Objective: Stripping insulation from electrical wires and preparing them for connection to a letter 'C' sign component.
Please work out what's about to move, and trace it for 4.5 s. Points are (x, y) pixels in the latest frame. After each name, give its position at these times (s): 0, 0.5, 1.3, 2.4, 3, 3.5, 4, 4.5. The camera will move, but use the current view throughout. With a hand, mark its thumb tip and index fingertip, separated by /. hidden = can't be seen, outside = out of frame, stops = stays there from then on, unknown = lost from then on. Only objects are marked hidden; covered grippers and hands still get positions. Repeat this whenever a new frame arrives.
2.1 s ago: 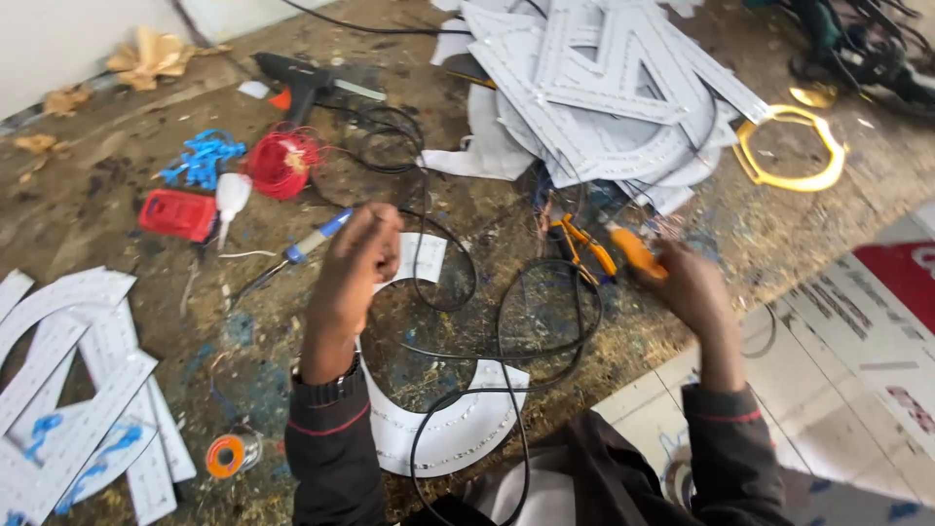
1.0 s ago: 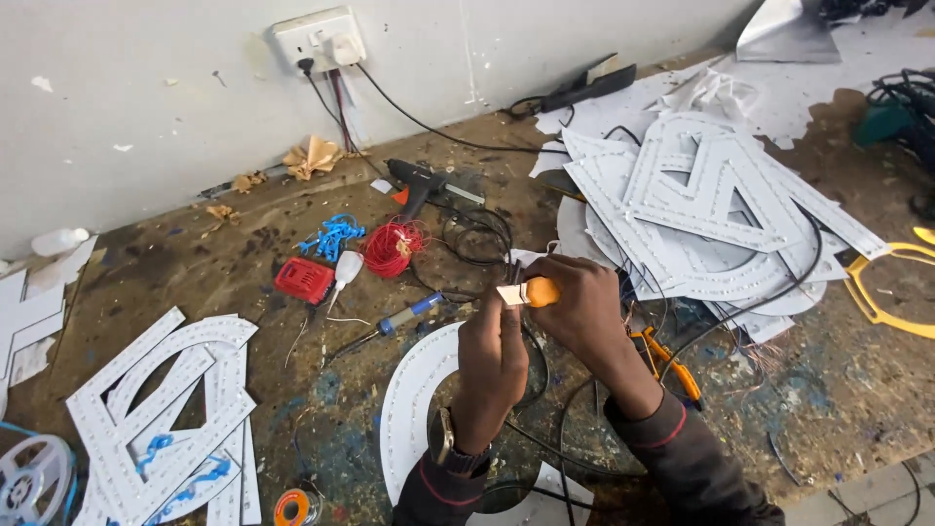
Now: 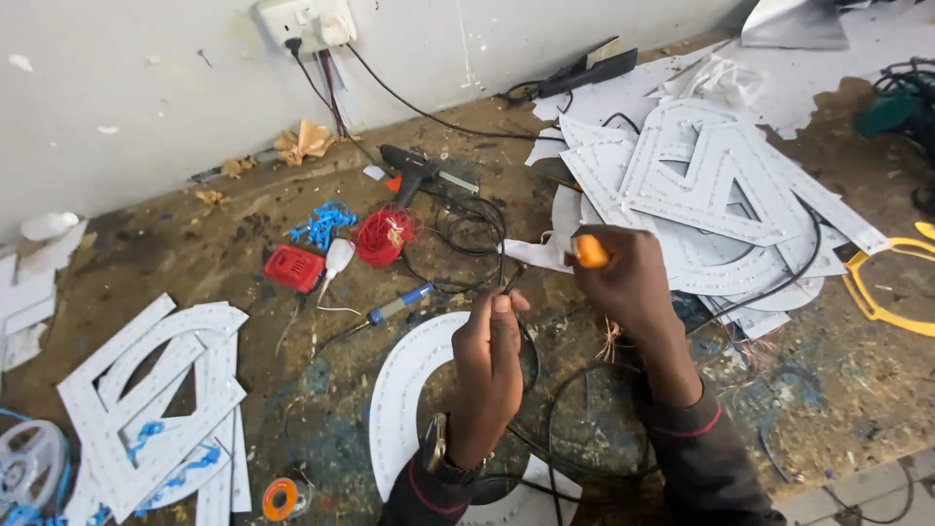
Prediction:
orange utility knife: (587, 251) (532, 287) (541, 273) (543, 273) (536, 270) (571, 263) (538, 278) (605, 211)
black electrical cable: (549, 421) (549, 428) (549, 426) (547, 426) (544, 430) (528, 433) (540, 425) (536, 424)
left hand: (501, 303)/(529, 316) (508, 307)/(516, 333) (509, 307)/(517, 292) (504, 302)/(515, 279) (498, 297)/(508, 276) (471, 298)/(504, 305) (490, 298)/(521, 311) (503, 314)/(531, 337)
right hand: (574, 260)/(582, 263) (530, 286)/(515, 280) (529, 284)/(535, 265) (543, 290)/(533, 267) (532, 284)/(532, 265) (557, 276)/(549, 252) (539, 292)/(525, 272) (607, 228)/(603, 229)

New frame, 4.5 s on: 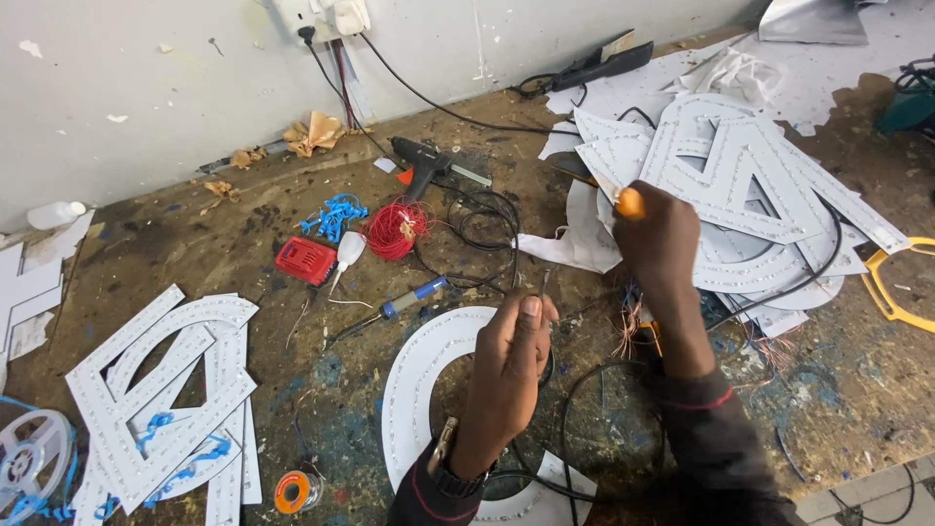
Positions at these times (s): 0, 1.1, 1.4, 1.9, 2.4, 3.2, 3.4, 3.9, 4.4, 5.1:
orange utility knife: (628, 203) (547, 270) (546, 268) (543, 279) (549, 282) (547, 277) (547, 274) (613, 228) (546, 285) (556, 233)
left hand: (531, 304)/(558, 328) (512, 283)/(539, 292) (512, 281)/(536, 297) (507, 297)/(535, 277) (521, 292)/(542, 331) (529, 298)/(547, 313) (527, 295)/(547, 283) (530, 297)/(557, 313) (516, 305)/(527, 273) (532, 304)/(535, 299)
right hand: (630, 220)/(626, 221) (543, 276)/(538, 259) (540, 272)/(534, 257) (537, 292)/(525, 270) (541, 291)/(532, 274) (543, 282)/(531, 272) (543, 276)/(530, 268) (605, 237)/(599, 247) (546, 299)/(528, 274) (566, 236)/(550, 218)

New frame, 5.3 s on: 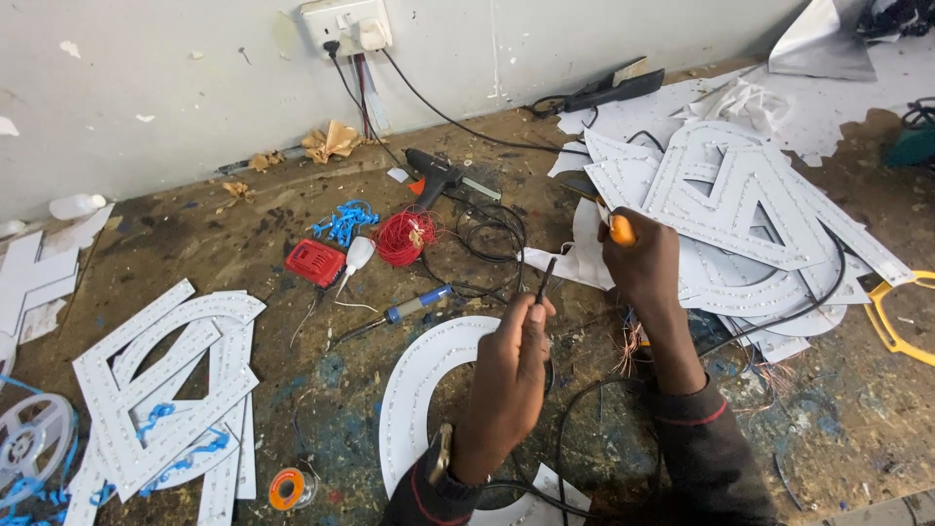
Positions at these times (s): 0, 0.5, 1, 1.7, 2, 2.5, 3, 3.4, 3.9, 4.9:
orange utility knife: (619, 229) (547, 283) (570, 283) (545, 279) (625, 229) (556, 286) (565, 247) (565, 276) (547, 279) (545, 277)
left hand: (537, 312)/(557, 320) (531, 306)/(538, 311) (525, 311)/(543, 322) (525, 304)/(529, 317) (538, 324)/(548, 345) (535, 314)/(537, 327) (539, 321)/(539, 335) (508, 299)/(534, 315) (512, 299)/(534, 299) (526, 294)/(528, 322)
right hand: (616, 244)/(606, 244) (546, 278)/(533, 273) (558, 296)/(545, 276) (540, 282)/(527, 266) (621, 247)/(610, 247) (553, 281)/(540, 278) (569, 256)/(560, 232) (564, 293)/(544, 265) (546, 286)/(538, 270) (541, 273)/(534, 259)

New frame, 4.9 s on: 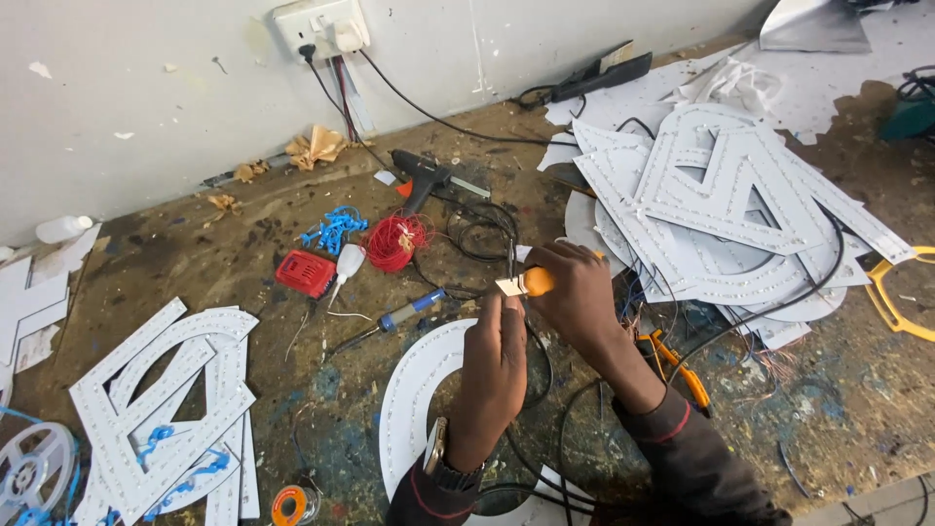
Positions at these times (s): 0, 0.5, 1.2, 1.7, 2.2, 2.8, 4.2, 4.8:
orange utility knife: (535, 282) (545, 288) (596, 238) (545, 287) (581, 266) (546, 284) (564, 251) (548, 284)
black electrical cable: (560, 431) (557, 429) (559, 459) (563, 435) (560, 434) (563, 437) stops
left hand: (512, 303)/(517, 331) (508, 308)/(536, 322) (560, 345)/(580, 360) (517, 310)/(535, 348) (521, 312)/(540, 348) (519, 310)/(527, 285) (540, 322)/(548, 336) (533, 318)/(542, 333)
right hand: (530, 278)/(523, 264) (545, 298)/(527, 277) (592, 256)/(584, 230) (542, 294)/(531, 278) (571, 279)/(555, 255) (545, 290)/(535, 275) (574, 269)/(554, 234) (548, 287)/(533, 271)

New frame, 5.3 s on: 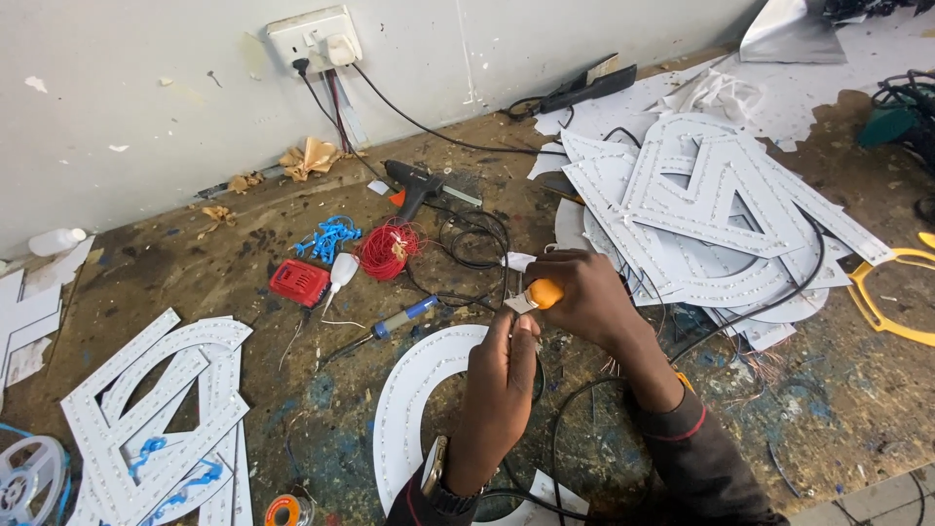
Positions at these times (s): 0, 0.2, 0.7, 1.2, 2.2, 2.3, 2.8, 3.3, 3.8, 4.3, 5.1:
orange utility knife: (542, 294) (538, 294) (561, 272) (536, 289) (563, 295) (559, 294) (536, 304) (529, 292) (566, 275) (534, 298) (563, 280)
black electrical cable: (554, 434) (553, 433) (549, 435) (553, 434) (555, 435) (555, 434) (556, 437) (557, 438) (546, 439) (548, 440) (533, 452)
left hand: (525, 323)/(539, 341) (525, 324)/(538, 337) (512, 324)/(528, 349) (516, 323)/(523, 334) (505, 320)/(529, 346) (507, 312)/(533, 333) (495, 320)/(517, 305) (500, 320)/(508, 294) (505, 315)/(532, 339) (510, 317)/(516, 348) (479, 308)/(493, 302)
right hand: (531, 306)/(525, 290) (532, 305)/(519, 290) (561, 285)/(543, 267) (536, 294)/(520, 279) (523, 295)/(515, 300) (519, 302)/(512, 306) (532, 310)/(517, 293) (524, 305)/(516, 287) (550, 288)/(541, 268) (529, 311)/(515, 292) (548, 292)/(541, 275)

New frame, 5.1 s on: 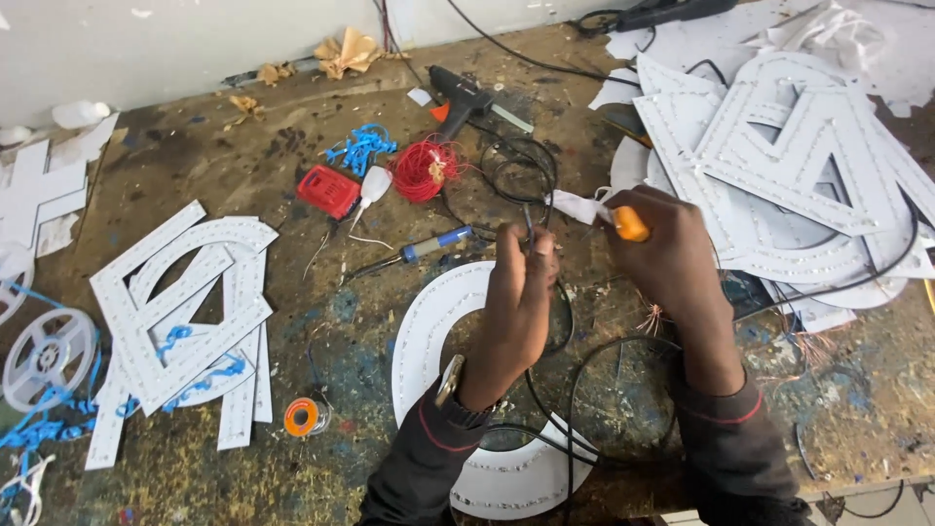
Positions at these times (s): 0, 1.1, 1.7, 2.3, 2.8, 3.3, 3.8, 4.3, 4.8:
orange utility knife: (627, 222) (601, 228) (608, 242) (588, 233) (640, 217) (591, 252) (663, 199) (601, 253) (599, 232)
black electrical cable: (570, 397) (594, 383) stops
left hand: (536, 238)/(546, 235) (556, 253)/(583, 272) (551, 259)/(577, 277) (549, 254)/(567, 275) (571, 273)/(593, 276) (553, 272)/(551, 241) (601, 290)/(587, 329) (558, 277)/(569, 246) (563, 267)/(567, 252)
right hand: (606, 233)/(602, 212) (601, 241)/(590, 219) (609, 252)/(588, 226) (588, 249)/(578, 222) (628, 233)/(617, 207) (590, 264)/(576, 239) (667, 218)/(646, 215) (601, 270)/(582, 238) (598, 253)/(591, 221)

